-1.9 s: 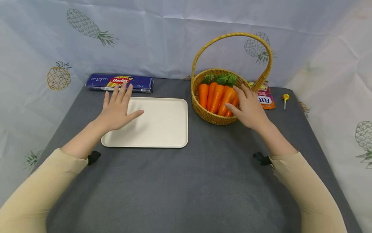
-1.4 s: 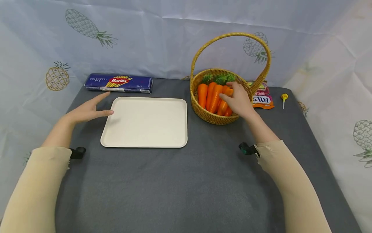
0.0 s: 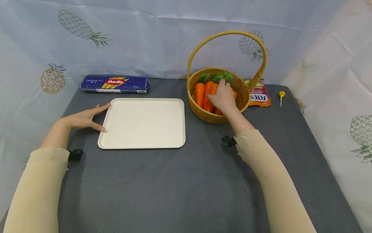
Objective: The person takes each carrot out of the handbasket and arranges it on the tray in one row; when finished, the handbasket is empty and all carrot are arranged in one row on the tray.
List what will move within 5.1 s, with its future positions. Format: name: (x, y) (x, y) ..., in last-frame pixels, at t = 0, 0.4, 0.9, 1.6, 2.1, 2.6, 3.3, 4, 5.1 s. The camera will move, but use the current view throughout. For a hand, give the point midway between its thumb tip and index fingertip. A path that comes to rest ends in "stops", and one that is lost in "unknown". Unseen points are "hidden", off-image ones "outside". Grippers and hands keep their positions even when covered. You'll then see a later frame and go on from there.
orange carrot with green top: (212, 97) (211, 97) (211, 95) (212, 85) (199, 88) (184, 98) (163, 112) (138, 113) (120, 120)
right hand: (214, 87) (214, 87) (215, 86) (216, 74) (203, 77) (186, 88) (164, 101) (138, 101) (119, 109)

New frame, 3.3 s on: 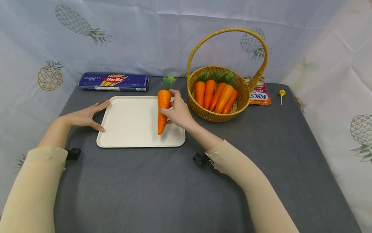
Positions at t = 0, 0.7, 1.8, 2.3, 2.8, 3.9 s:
orange carrot with green top: (163, 110) (138, 111) (119, 119) (120, 119) (112, 120) (112, 120)
right hand: (164, 99) (137, 100) (118, 108) (119, 108) (121, 110) (121, 91)

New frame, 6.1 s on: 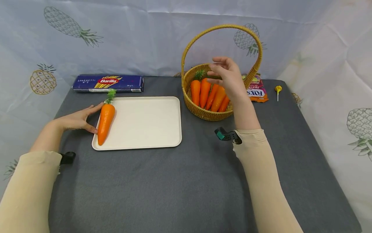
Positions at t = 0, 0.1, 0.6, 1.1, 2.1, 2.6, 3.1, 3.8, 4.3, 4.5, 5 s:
light orange carrot with green top: (219, 98) (219, 98) (219, 98) (219, 98) (219, 97) (219, 97) (219, 93) (214, 87) (203, 88) (197, 90) (186, 95)
right hand: (212, 60) (216, 61) (227, 71) (230, 78) (227, 85) (226, 86) (228, 80) (224, 71) (211, 72) (205, 73) (192, 80)

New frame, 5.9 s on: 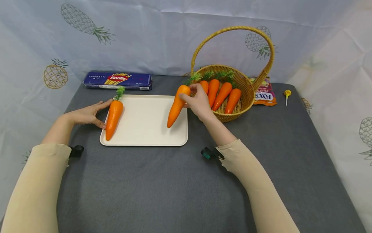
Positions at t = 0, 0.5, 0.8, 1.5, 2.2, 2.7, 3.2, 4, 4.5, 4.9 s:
light orange carrot with green top: (178, 104) (170, 108) (163, 112) (151, 116) (137, 121) (130, 121) (128, 122) stops
right hand: (183, 90) (174, 93) (166, 97) (153, 103) (138, 108) (133, 108) (130, 109) (131, 110) (134, 106) (132, 98)

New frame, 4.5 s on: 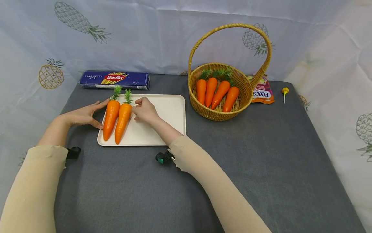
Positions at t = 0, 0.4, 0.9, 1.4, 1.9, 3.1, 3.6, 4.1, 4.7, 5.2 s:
right hand: (131, 106) (129, 98) (128, 87) (147, 72) (176, 60) (203, 71) (204, 76) (203, 80) (202, 84) (202, 87)

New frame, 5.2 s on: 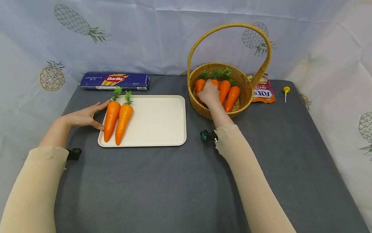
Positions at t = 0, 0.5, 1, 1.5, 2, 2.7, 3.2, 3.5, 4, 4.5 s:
orange carrot with green top: (200, 91) (201, 88) (204, 83) (204, 79) (199, 83) (183, 94) (174, 99) (170, 102) (162, 107) (156, 111)
right hand: (202, 87) (203, 83) (206, 77) (207, 69) (202, 72) (187, 84) (177, 91) (174, 93) (164, 99) (158, 102)

